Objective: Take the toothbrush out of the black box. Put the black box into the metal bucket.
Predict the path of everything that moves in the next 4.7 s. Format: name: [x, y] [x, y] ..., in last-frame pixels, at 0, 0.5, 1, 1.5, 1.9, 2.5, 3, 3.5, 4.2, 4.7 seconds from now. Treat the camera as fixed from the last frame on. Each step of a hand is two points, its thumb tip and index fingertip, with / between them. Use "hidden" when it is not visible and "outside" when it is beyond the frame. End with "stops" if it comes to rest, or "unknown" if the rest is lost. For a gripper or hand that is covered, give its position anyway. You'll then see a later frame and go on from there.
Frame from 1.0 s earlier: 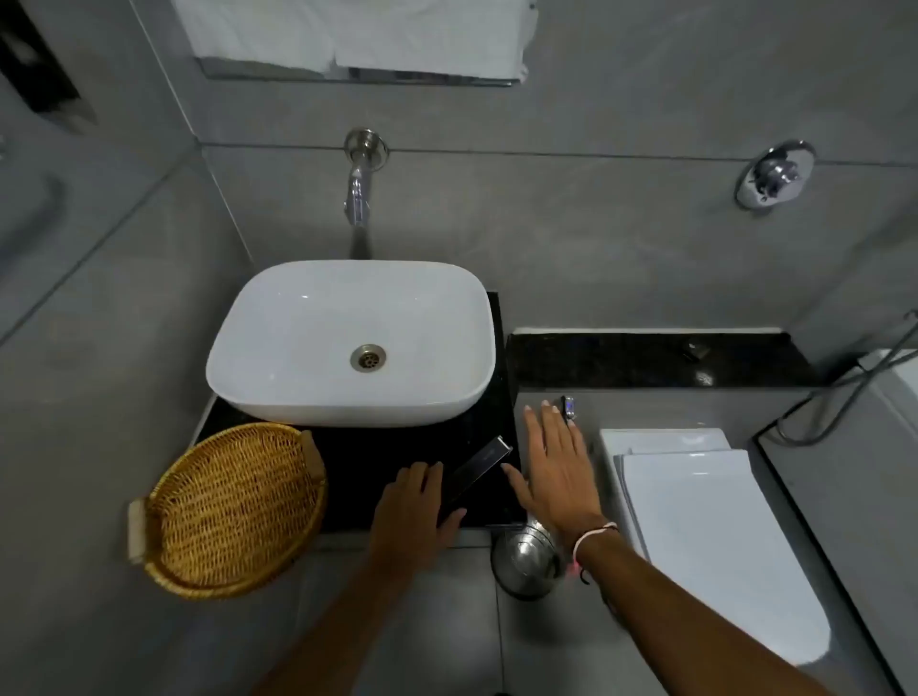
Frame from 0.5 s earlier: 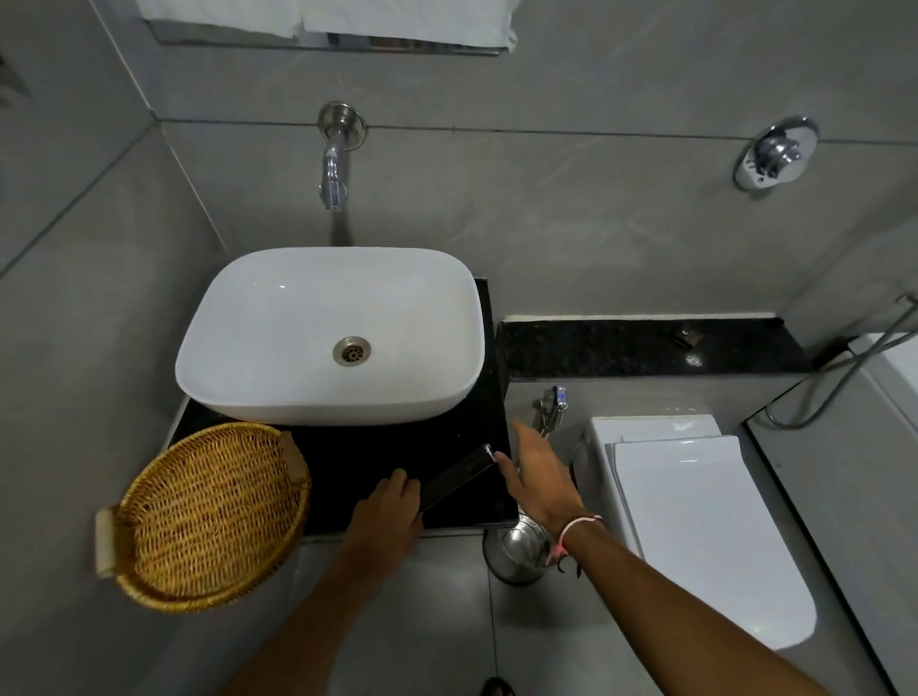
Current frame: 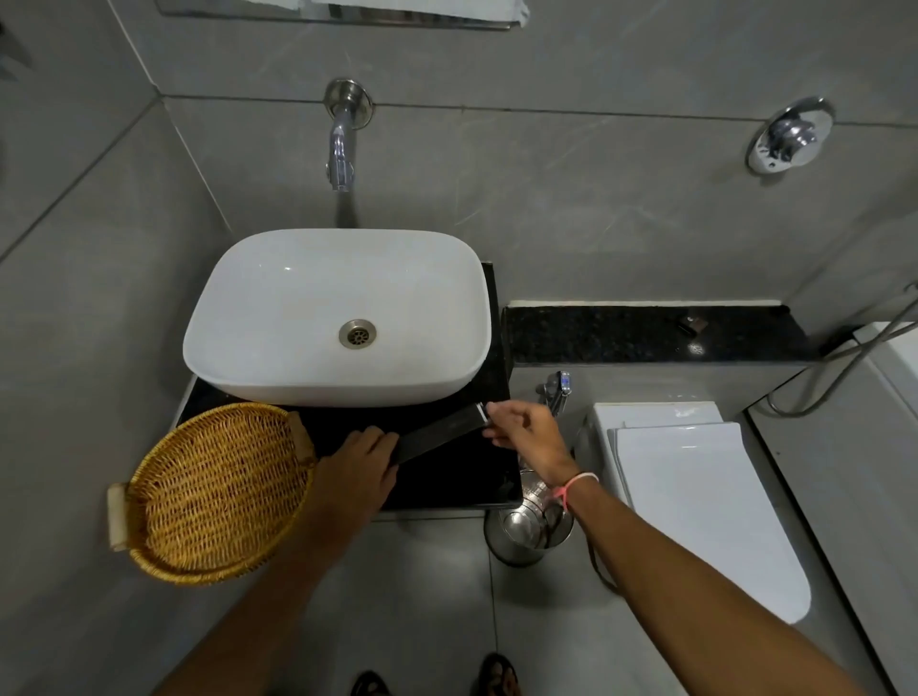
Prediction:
slim black box: [438, 433] [394, 429] [385, 446] [396, 449] [348, 441] [358, 441] [352, 442] [414, 446] [597, 463] [548, 506]
white toothbrush: hidden hidden hidden hidden [430, 476] [436, 491] [449, 496] [523, 494] [687, 494] [624, 487]
small red and blue toothpaste tube: hidden hidden hidden hidden hidden hidden [447, 484] [535, 503] [699, 503] [633, 496]
left hand: [393, 479]/[389, 447] [337, 465]/[341, 429] [318, 458]/[341, 419] [324, 463]/[362, 423] [279, 422]/[325, 395] [303, 420]/[347, 392] [293, 434]/[325, 406] [365, 471]/[373, 434] [578, 537]/[566, 489] [545, 531]/[540, 532]
right hand: [492, 411]/[487, 413] [463, 411]/[452, 396] [463, 414]/[433, 416] [446, 429]/[427, 439] [439, 442]/[415, 461] [427, 480]/[409, 473] [451, 486]/[431, 476] [533, 516]/[520, 494] [697, 508]/[682, 494] [631, 497]/[621, 489]

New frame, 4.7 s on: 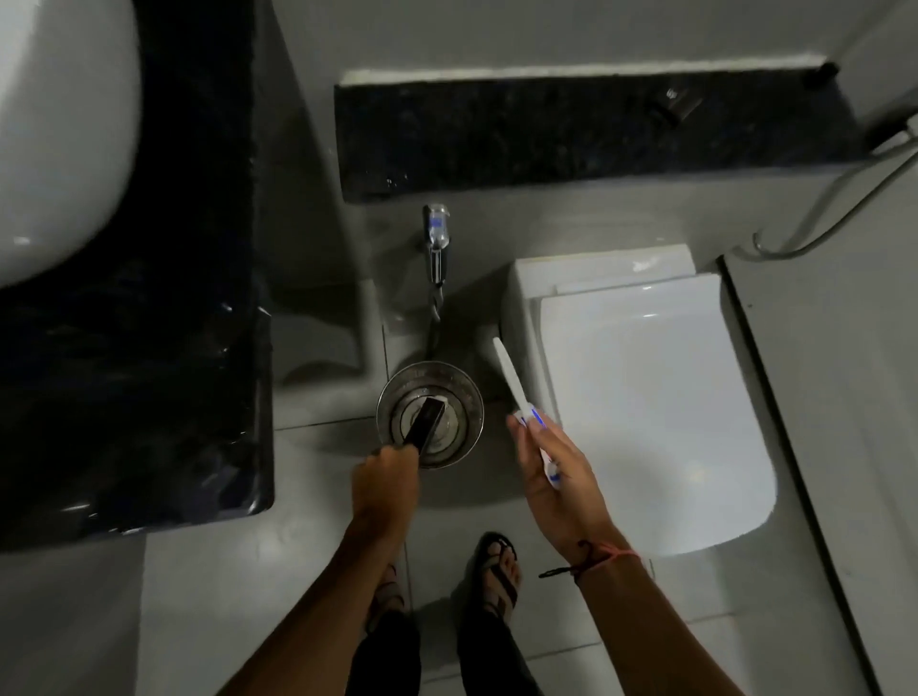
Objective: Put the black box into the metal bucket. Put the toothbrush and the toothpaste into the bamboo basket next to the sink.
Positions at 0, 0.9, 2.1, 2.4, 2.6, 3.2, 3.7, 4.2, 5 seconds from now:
white toothbrush: [525, 406] [515, 388] outside outside outside outside outside outside outside
small red and blue toothpaste tube: [538, 419] [532, 401] outside outside outside outside outside outside outside
left hand: [415, 466]/[409, 466] [455, 442]/[415, 383] unknown
right hand: [534, 423]/[521, 407] [521, 403]/[512, 388] outside outside outside unknown

